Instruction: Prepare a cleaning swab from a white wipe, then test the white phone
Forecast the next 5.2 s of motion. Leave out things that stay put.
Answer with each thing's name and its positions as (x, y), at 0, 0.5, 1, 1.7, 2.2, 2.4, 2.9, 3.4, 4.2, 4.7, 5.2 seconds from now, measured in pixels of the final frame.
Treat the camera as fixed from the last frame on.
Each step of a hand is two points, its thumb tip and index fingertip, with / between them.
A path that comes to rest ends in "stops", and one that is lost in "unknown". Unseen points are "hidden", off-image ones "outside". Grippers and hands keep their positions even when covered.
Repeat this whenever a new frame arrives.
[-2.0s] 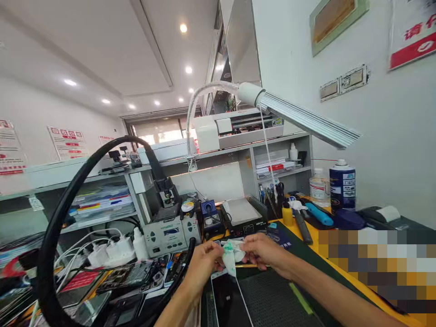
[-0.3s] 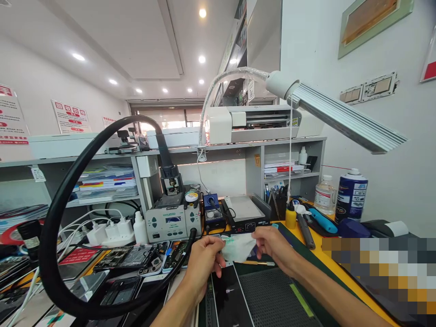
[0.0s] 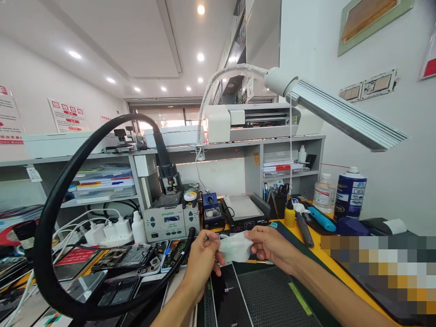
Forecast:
white wipe with green stains: (235, 247) (235, 250) (235, 251) (241, 249) (237, 249) (236, 249) (235, 254) (237, 251) (238, 256) (237, 255) (236, 248)
left hand: (221, 240)/(217, 239) (223, 254)/(225, 245) (230, 243)/(225, 254) (219, 239)/(220, 236) (241, 254)/(242, 265) (236, 246)/(241, 259) (230, 243)/(241, 252) (236, 248)/(238, 246) (228, 248)/(238, 246) (237, 246)/(236, 244) (236, 250)/(233, 242)
right hand: (245, 234)/(251, 239) (245, 248)/(237, 238) (245, 258)/(241, 249) (246, 238)/(248, 243) (241, 236)/(238, 244) (243, 230)/(238, 240) (237, 243)/(237, 252) (239, 244)/(239, 247) (244, 245)/(237, 242) (240, 246)/(232, 238) (240, 249)/(234, 242)

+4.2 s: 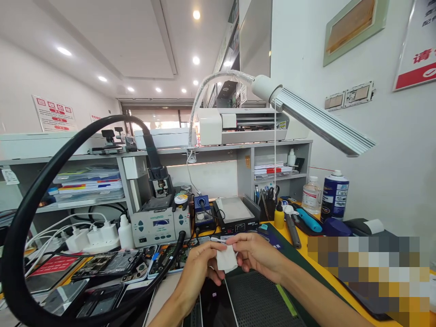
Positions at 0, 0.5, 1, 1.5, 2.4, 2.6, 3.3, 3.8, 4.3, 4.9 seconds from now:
white wipe with green stains: (227, 259) (226, 258) (225, 251) (223, 249) (213, 244) (213, 245) (212, 250) stops
thin wooden stick: hidden hidden hidden (236, 264) (236, 264) (236, 264) (236, 264) (235, 263) (238, 249) (246, 222)
left hand: (216, 251)/(227, 248) (226, 248)/(225, 247) (225, 253)/(222, 245) (218, 253)/(219, 256) (213, 243)/(211, 250) (211, 242)/(210, 252) (203, 240)/(204, 246) (206, 247)/(203, 253) (206, 252)/(210, 249) (228, 248)/(225, 246)
right hand: (233, 248)/(226, 245) (229, 248)/(222, 241) (228, 251)/(223, 245) (230, 246)/(226, 241) (232, 238)/(232, 242) (236, 232)/(235, 236) (238, 254)/(236, 249) (244, 265)/(244, 263) (240, 232)/(241, 241) (246, 225)/(250, 234)

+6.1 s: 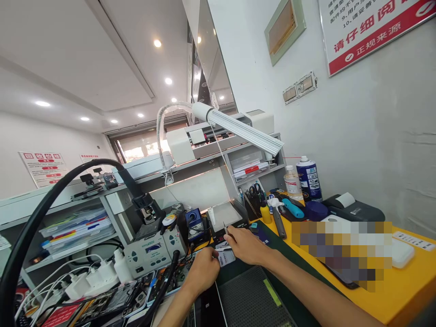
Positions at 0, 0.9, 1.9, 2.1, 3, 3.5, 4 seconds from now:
thin wooden stick: (226, 230) (233, 267) stops
left hand: (222, 254)/(219, 257) (156, 279)/(152, 280) (156, 282)/(156, 282) (166, 283)/(166, 286) outside/(209, 314) outside outside
right hand: (226, 245)/(227, 238) (240, 269)/(238, 262) (236, 262)/(239, 263) (229, 271)/(232, 274) (222, 279)/(228, 286) stops

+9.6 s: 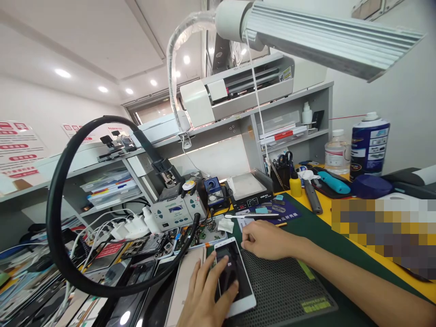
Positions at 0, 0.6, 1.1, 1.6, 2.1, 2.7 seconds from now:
left hand: (228, 320)/(238, 290) (235, 317)/(225, 276) (234, 307)/(236, 274) (244, 307)/(245, 274) (256, 324)/(266, 317) unknown

